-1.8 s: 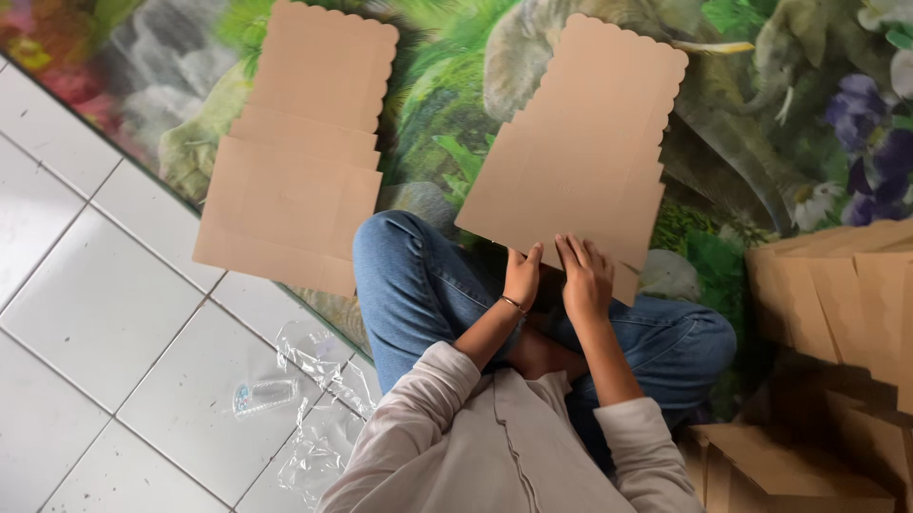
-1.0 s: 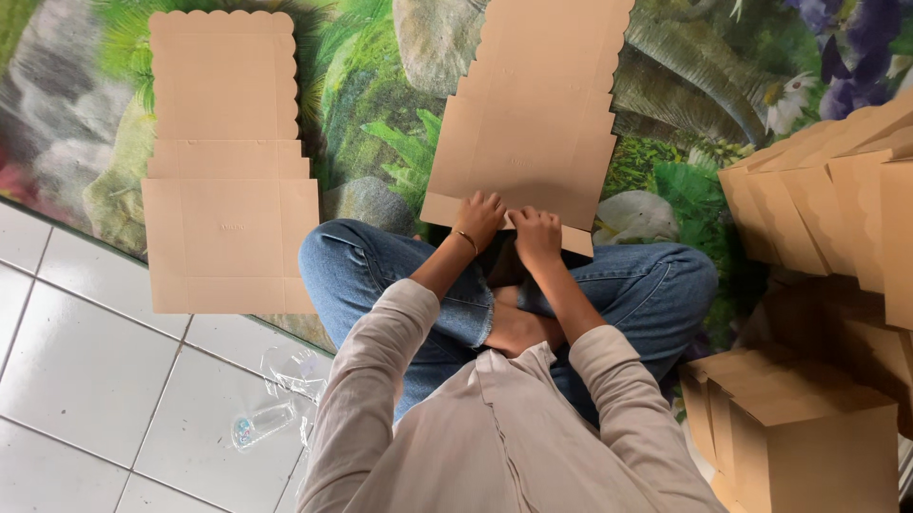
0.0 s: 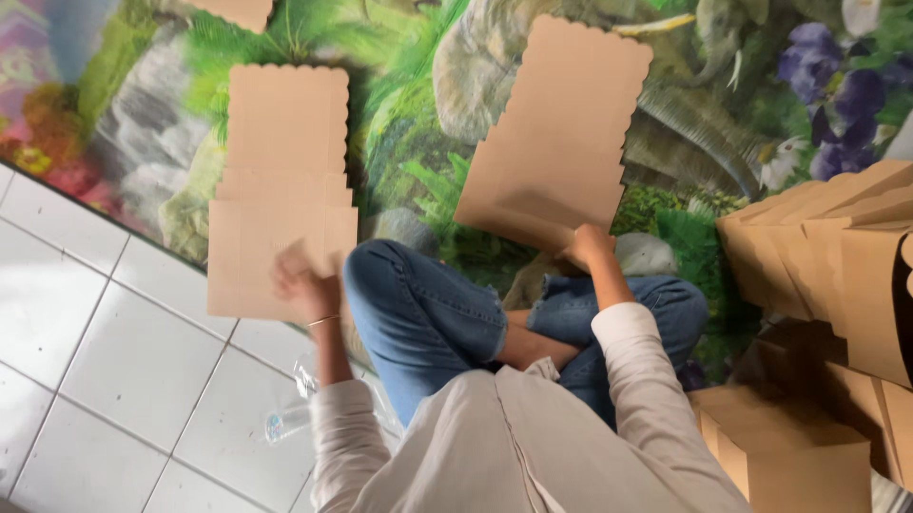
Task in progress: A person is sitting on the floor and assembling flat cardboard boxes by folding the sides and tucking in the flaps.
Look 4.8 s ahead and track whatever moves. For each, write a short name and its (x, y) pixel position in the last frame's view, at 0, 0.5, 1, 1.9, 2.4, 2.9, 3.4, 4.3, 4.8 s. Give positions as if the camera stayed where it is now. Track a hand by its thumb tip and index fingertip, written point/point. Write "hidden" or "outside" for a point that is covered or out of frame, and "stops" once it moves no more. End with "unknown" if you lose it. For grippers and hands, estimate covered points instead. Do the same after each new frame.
scalloped brown cardboard box blank: (559, 135) (551, 141) (550, 136) (563, 129) (565, 127) (556, 141) (547, 159) (556, 123) (555, 125)
clear plastic wrapper: (300, 408) (325, 399) (345, 431) hidden hidden hidden hidden hidden hidden
left hand: (335, 259)/(287, 256) (314, 367)/(269, 375) (374, 414)/(362, 395) (461, 268)/(473, 240) (520, 224)/(516, 199) (517, 249)/(496, 224) (507, 199)/(521, 195) (546, 182)/(547, 157) (486, 158)/(477, 135)
right hand: (557, 253)/(574, 243) (551, 254)/(574, 245) (538, 247)/(571, 241) (547, 234)/(555, 205) (525, 246)/(553, 220) (546, 247)/(546, 231) (574, 236)/(582, 236) (546, 127)/(564, 99) (617, 158)/(643, 150)

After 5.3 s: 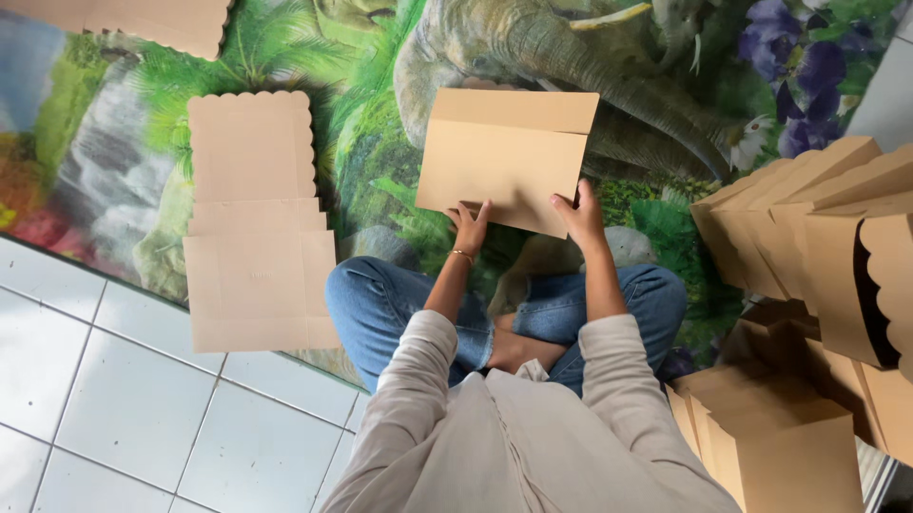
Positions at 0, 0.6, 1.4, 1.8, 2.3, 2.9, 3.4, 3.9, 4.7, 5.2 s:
scalloped brown cardboard box blank: (506, 160) (536, 189) (530, 187) (528, 181) (531, 175) (527, 177) (531, 174) (482, 169) (490, 171) (450, 168)
left hand: (492, 202)/(460, 201) (428, 224)/(408, 189) (463, 230)/(463, 237) (455, 214)/(456, 220) (429, 229)/(414, 186) (397, 224)/(412, 220) (410, 217)/(404, 215) (388, 201)/(354, 187) (478, 228)/(471, 223) (439, 224)/(420, 210)
right hand: (550, 198)/(566, 189) (488, 251)/(468, 242) (484, 231)/(484, 239) (477, 225)/(485, 230) (494, 232)/(523, 214) (427, 228)/(422, 218) (426, 219)/(441, 211) (483, 249)/(487, 228) (494, 222)/(500, 220) (493, 243)/(499, 227)

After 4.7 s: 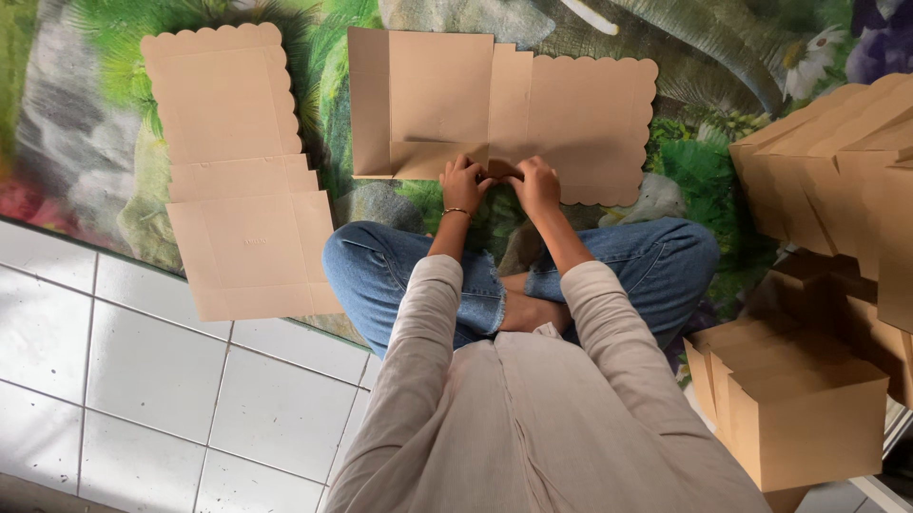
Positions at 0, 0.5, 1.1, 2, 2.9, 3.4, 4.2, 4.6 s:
scalloped brown cardboard box blank: (505, 114) (458, 112) (455, 116) (452, 109) (454, 114) (455, 113) (450, 117) (436, 118)
left hand: (491, 183)/(483, 178) (447, 178)/(425, 163) (477, 205)/(486, 192) (500, 163)/(501, 152) (536, 210)/(553, 179) (554, 224)/(560, 188) (562, 218)/(550, 186) (541, 204)/(493, 210)
right hand: (510, 176)/(517, 173) (510, 203)/(517, 184) (512, 193)/(512, 189) (556, 190)/(583, 181) (578, 190)/(585, 179) (580, 188)/(587, 182) (572, 192)/(591, 176) (538, 232)/(543, 228)

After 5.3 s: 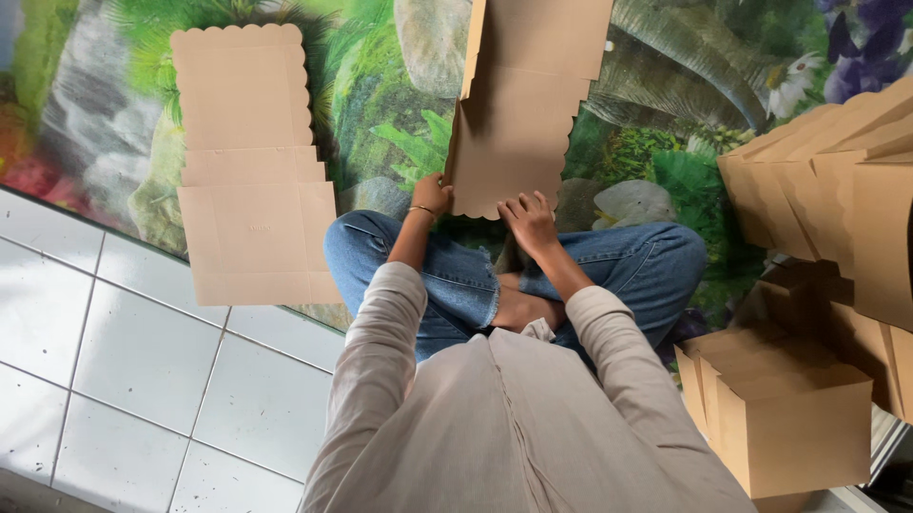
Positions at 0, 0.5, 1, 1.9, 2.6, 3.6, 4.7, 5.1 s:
scalloped brown cardboard box blank: (528, 83) (526, 87) (522, 90) (526, 86) (529, 85) (547, 112) (533, 131) (536, 133)
left hand: (454, 186)/(446, 175) (474, 213)/(477, 195) (471, 196)/(469, 195) (457, 189)/(450, 187) (487, 204)/(465, 187) (442, 203)/(436, 193) (418, 179)/(398, 172) (434, 189)/(431, 184)
right hand: (504, 207)/(502, 204) (500, 207)/(497, 202) (504, 201)/(505, 199) (529, 207)/(552, 212) (514, 221)/(514, 220) (444, 189)/(444, 188) (480, 196)/(480, 187) (482, 192)/(474, 181)

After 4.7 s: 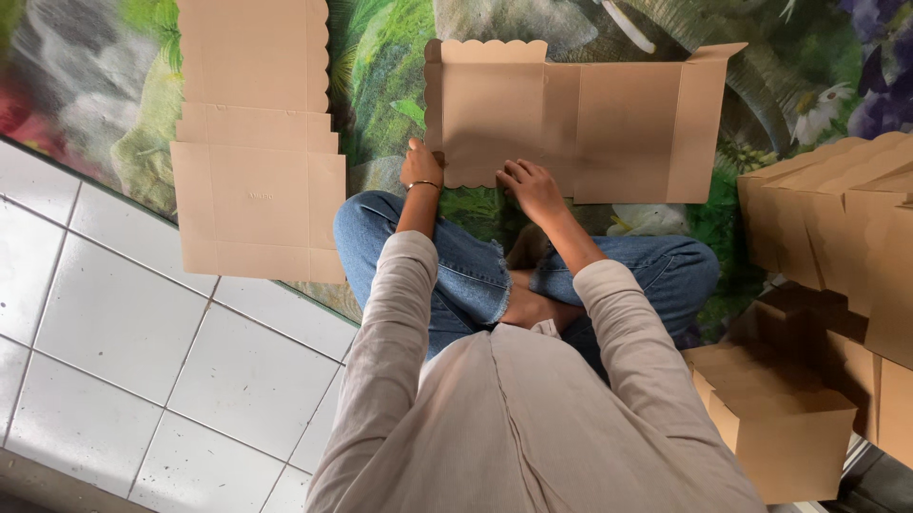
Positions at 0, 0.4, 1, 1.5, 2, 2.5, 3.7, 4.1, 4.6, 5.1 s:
scalloped brown cardboard box blank: (568, 125) (570, 128) (567, 128) (568, 124) (526, 131) (527, 132) (487, 128) (485, 124) (484, 118) (480, 115)
left hand: (438, 161)/(418, 151) (454, 173)/(451, 168) (472, 174)/(470, 170) (458, 162)/(457, 153) (411, 153)/(416, 155) (487, 184)/(489, 171) (491, 182)/(490, 180) (488, 203)/(495, 180) (510, 183)/(488, 174) (525, 180)/(481, 166)
right hand: (505, 187)/(506, 178) (505, 183)/(499, 171) (498, 171)/(496, 168) (513, 167)/(532, 155) (522, 213)/(522, 180) (522, 182)/(520, 177) (527, 210)/(522, 189) (551, 194)/(545, 190) (545, 180)/(556, 168) (542, 178)/(577, 123)

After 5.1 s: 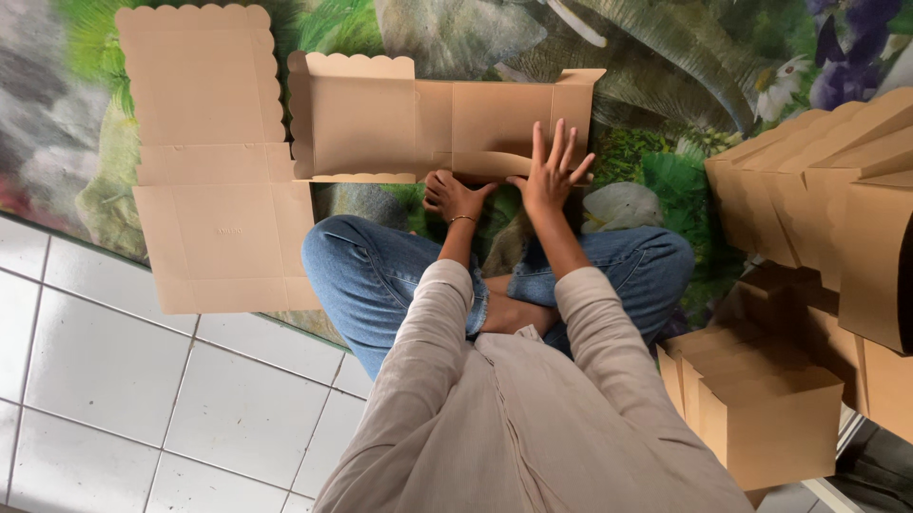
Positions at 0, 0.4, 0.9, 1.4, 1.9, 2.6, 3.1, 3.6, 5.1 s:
scalloped brown cardboard box blank: (442, 125) (437, 123) (436, 126) (434, 123) (432, 120) (436, 128) (435, 144) (419, 130) (421, 138)
left hand: (496, 185)/(450, 175) (499, 178)/(437, 165) (456, 186)/(460, 181) (494, 175)/(448, 174) (522, 179)/(439, 165) (448, 176)/(424, 174) (493, 215)/(480, 202) (482, 232)/(474, 227) (500, 227)/(482, 226)
right hand: (512, 182)/(538, 125) (549, 184)/(593, 152) (562, 187)/(558, 178) (550, 177)/(579, 166) (524, 175)/(561, 164) (566, 182)/(589, 168) (552, 195)/(548, 190) (508, 248)/(506, 224) (501, 228)/(506, 223)

